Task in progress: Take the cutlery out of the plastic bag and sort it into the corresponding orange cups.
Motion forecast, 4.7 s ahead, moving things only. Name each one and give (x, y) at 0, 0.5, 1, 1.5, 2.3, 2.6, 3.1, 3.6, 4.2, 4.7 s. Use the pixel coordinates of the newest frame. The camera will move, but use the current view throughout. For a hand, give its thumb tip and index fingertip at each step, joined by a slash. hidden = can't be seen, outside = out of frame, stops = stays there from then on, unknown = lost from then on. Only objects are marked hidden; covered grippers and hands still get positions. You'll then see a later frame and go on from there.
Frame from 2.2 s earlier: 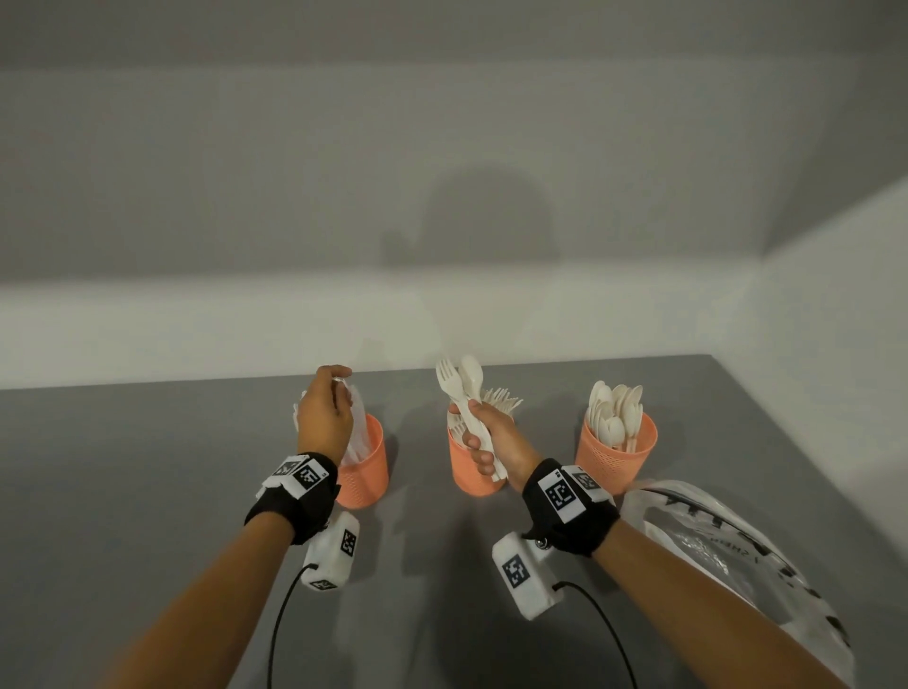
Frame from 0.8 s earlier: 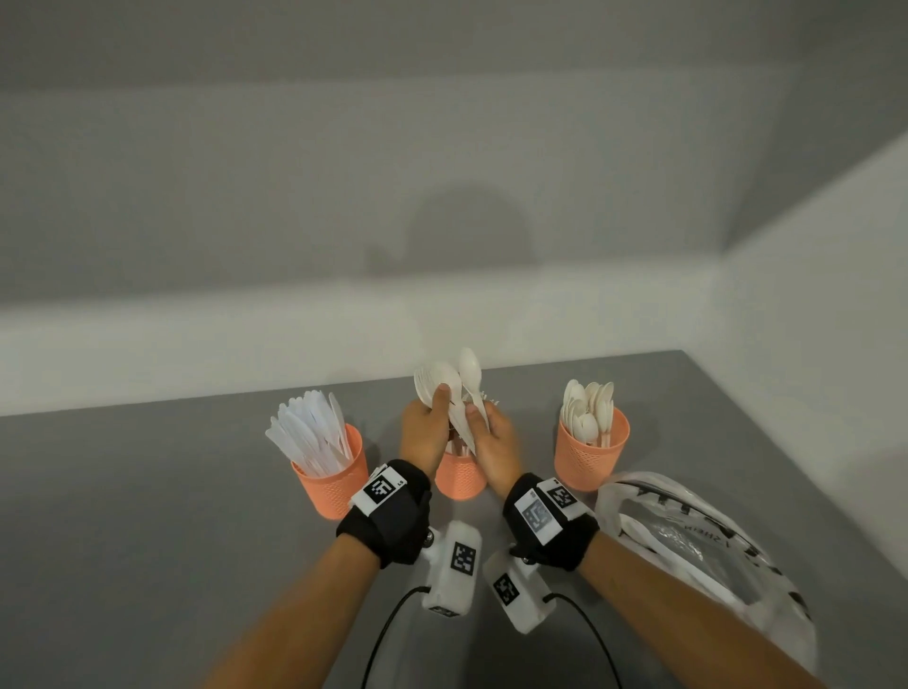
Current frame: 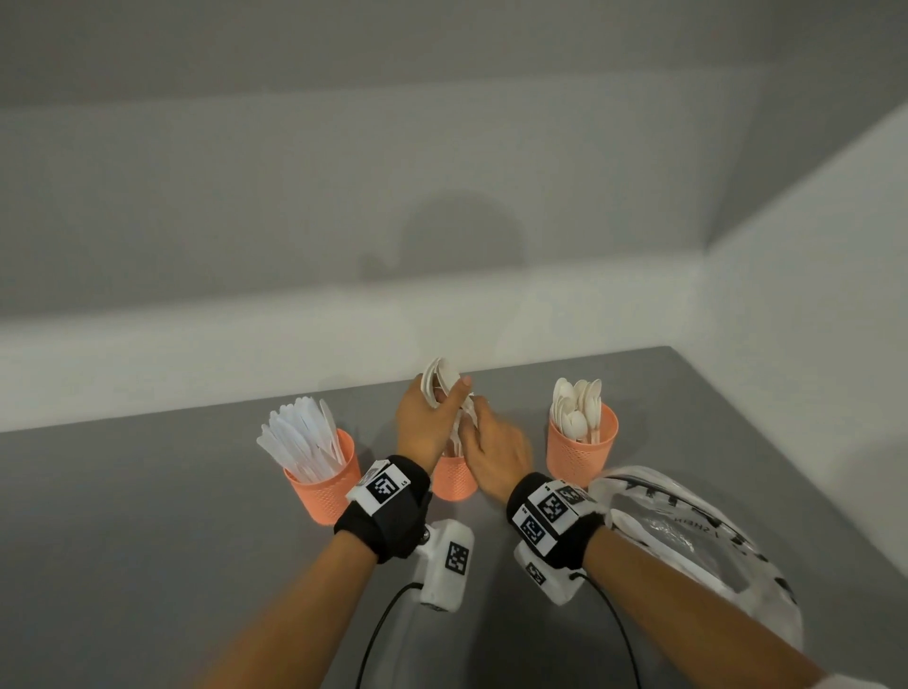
clear plastic bag with black print: (702, 551) (702, 551) (702, 551) (702, 551) (702, 551) (702, 551) (702, 551) (707, 578) (686, 575) (697, 570)
bunch of white plastic spoons and forks: (447, 395) (467, 381) (586, 362) (625, 376) hidden hidden hidden hidden hidden hidden
few white plastic forks: hidden hidden (436, 367) (454, 395) hidden hidden hidden hidden hidden hidden
left hand: (462, 375)/(458, 383) (478, 355)/(474, 360) (437, 367)/(445, 356) (445, 372)/(461, 351) (472, 423)/(471, 413) (486, 435)/(473, 394) (529, 420)/(507, 371) (615, 516)/(619, 508) (608, 514)/(611, 503) (611, 508)/(610, 492)
right hand: (465, 412)/(462, 413) (483, 373)/(469, 362) (590, 349)/(578, 325) (633, 363)/(624, 349) (558, 383)/(580, 360) (539, 405)/(564, 371) (559, 368)/(567, 352) (645, 542)/(663, 556) (630, 574)/(639, 533) (639, 564)/(661, 550)

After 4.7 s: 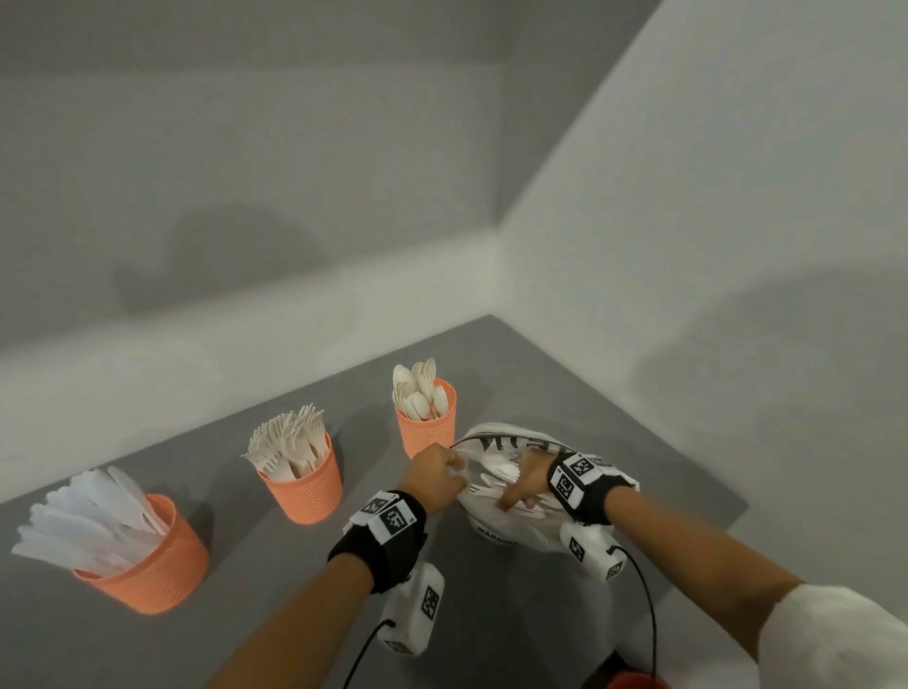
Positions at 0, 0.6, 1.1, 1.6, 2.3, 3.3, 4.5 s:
clear plastic bag with black print: (518, 494) (527, 500) (498, 484) stops
small bunch of white plastic cutlery: (504, 480) (502, 409) (382, 377) (325, 387) (304, 417) (280, 439) (264, 444)
few translucent plastic knives: hidden hidden hidden hidden (268, 390) (217, 462) hidden
left hand: (462, 469)/(461, 455) (467, 464)/(469, 451) (358, 415)/(386, 415) (315, 425)/(323, 417) (276, 392)/(287, 426) (187, 432)/(206, 418) (148, 471)/(149, 479)
right hand: (496, 508)/(511, 489) (462, 403)/(476, 411) (350, 357)/(364, 364) (310, 413)/(306, 427) (283, 439)/(282, 420) (251, 438)/(244, 445) (247, 428)/(254, 466)

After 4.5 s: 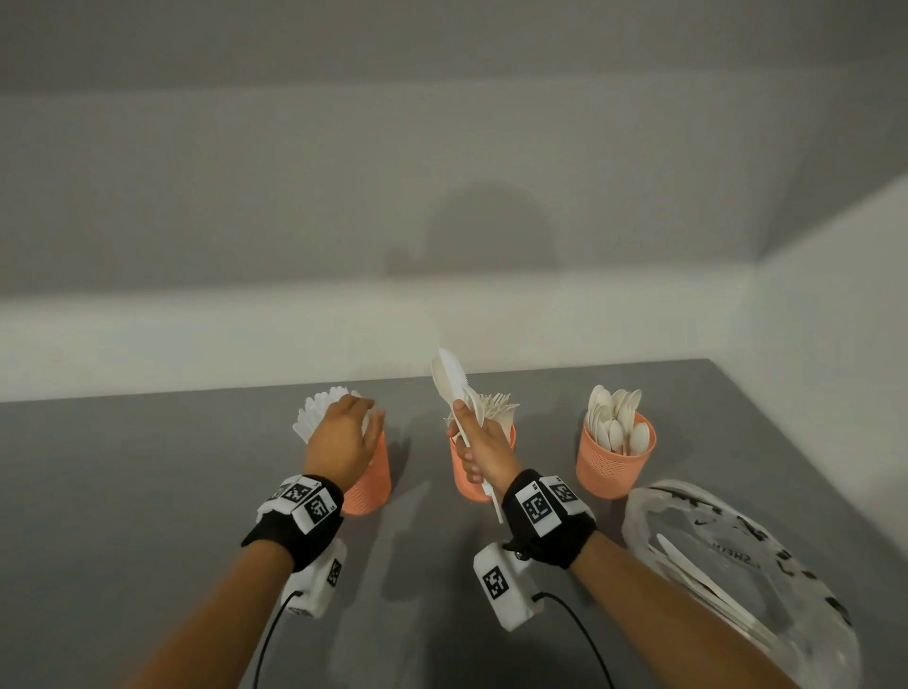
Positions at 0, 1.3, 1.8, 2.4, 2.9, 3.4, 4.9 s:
small bunch of white plastic cutlery: (465, 419) (476, 441) (480, 437) (484, 447) (545, 438) (640, 358) hidden
translucent plastic knife: hidden (346, 340) (345, 423) (363, 420) (378, 417) stops
white plastic fork: hidden hidden hidden hidden (525, 399) (478, 326) hidden
left hand: (378, 405)/(374, 411) (301, 304)/(303, 292) (337, 410)/(336, 389) (458, 392)/(453, 371) (541, 392)/(534, 383) (459, 288)/(468, 284) (521, 436)/(495, 391)
right hand: (456, 399)/(452, 435) (469, 419)/(459, 442) (471, 417)/(460, 435) (460, 406)/(441, 434) (512, 400)/(502, 424) (640, 348)/(635, 331) (588, 409)/(606, 382)

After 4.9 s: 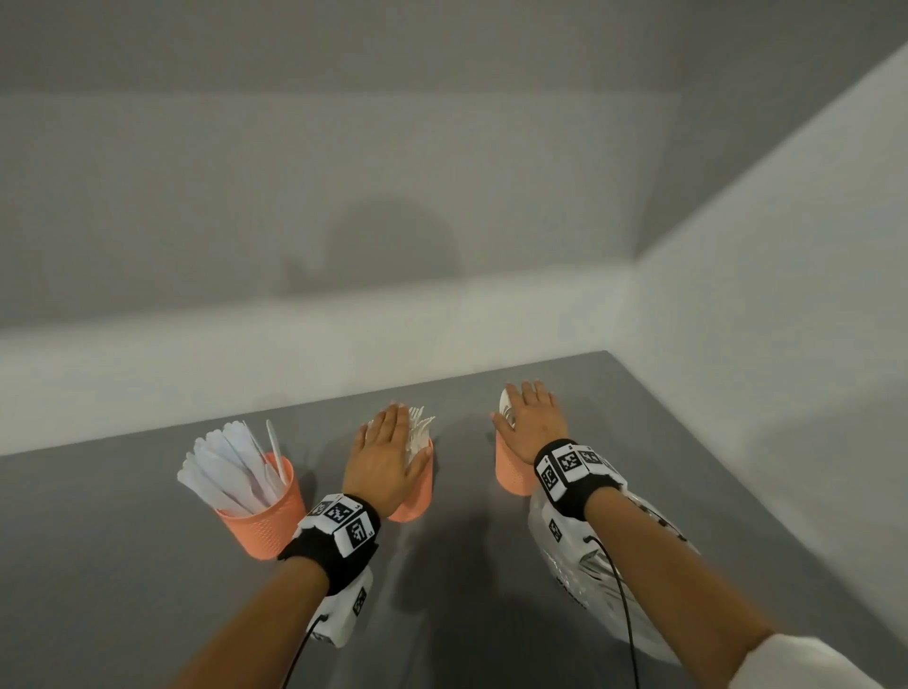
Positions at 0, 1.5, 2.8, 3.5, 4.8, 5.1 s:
clear plastic bag with black print: (603, 575) (639, 566) (613, 558) (653, 533) stops
large bunch of white plastic cutlery: hidden (583, 545) (616, 502) (506, 418) (406, 458) (404, 461)
left hand: (428, 448)/(403, 404) (569, 529)/(561, 503) (537, 514)/(538, 489) (463, 449)/(499, 455) (384, 398)/(368, 394) (359, 402)/(361, 402)
right hand: (495, 410)/(510, 382) (593, 566)/(593, 552) (590, 505)/(583, 470) (484, 398)/(490, 405) (371, 457)/(371, 462) (376, 447)/(373, 470)

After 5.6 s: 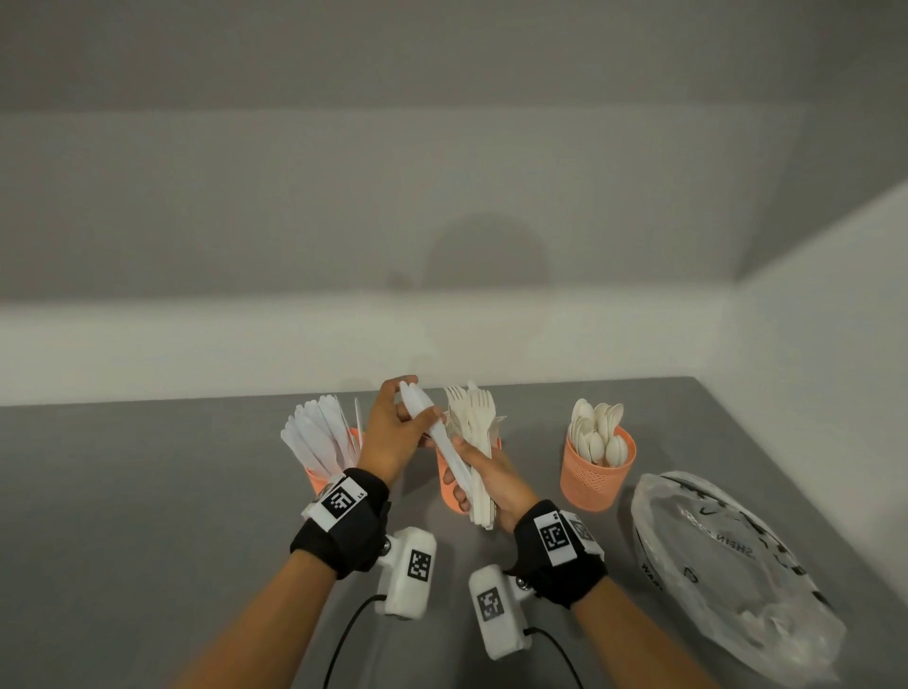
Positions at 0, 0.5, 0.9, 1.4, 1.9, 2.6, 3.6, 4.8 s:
large bunch of white plastic cutlery: (477, 452) (469, 438) (463, 439) (474, 440) (466, 445) (511, 450) (517, 442) (470, 436)
few translucent plastic knives: (436, 433) (376, 398) (319, 405) hidden hidden hidden hidden hidden
translucent plastic knife: hidden hidden hidden hidden hidden (489, 402) (416, 376) hidden
left hand: (435, 406)/(417, 378) (350, 360)/(335, 341) (302, 364)/(287, 331) (337, 437)/(345, 402) (462, 397)/(450, 380) (479, 386)/(488, 387) (385, 335)/(378, 305) (444, 401)/(414, 383)
right hand: (451, 433)/(442, 443) (443, 432)/(442, 450) (438, 429)/(432, 444) (449, 436)/(441, 445) (436, 437)/(440, 462) (490, 442)/(483, 457) (493, 440)/(483, 441) (448, 427)/(447, 438)

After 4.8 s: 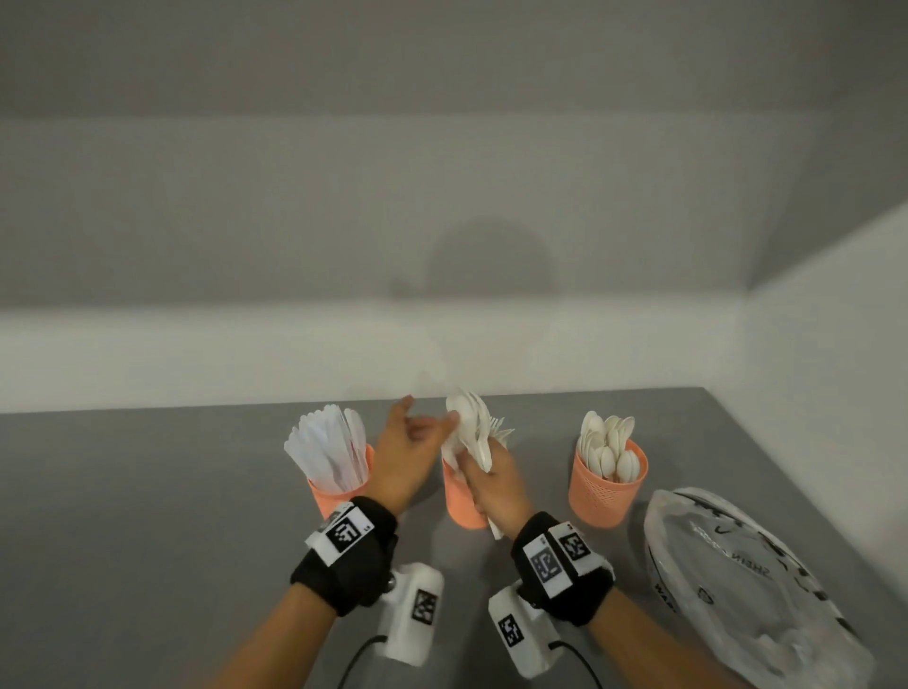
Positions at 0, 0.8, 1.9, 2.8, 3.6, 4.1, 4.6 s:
large bunch of white plastic cutlery: (477, 452) (495, 454) (512, 450) (509, 449) (517, 456) (511, 459) (515, 478)
bunch of white plastic forks: hidden hidden (440, 441) (446, 441) (447, 446) (459, 430) (468, 426)
left hand: (450, 415)/(419, 396) (479, 414)/(462, 409) (461, 414)/(464, 426) (478, 412)/(477, 417) (478, 404)/(471, 431) (473, 417)/(476, 420) (491, 423)/(493, 422)
right hand: (454, 442)/(453, 453) (480, 459)/(474, 455) (504, 449)/(495, 459) (501, 450)/(489, 462) (521, 438)/(489, 454) (513, 434)/(483, 480) (504, 454)/(489, 469)

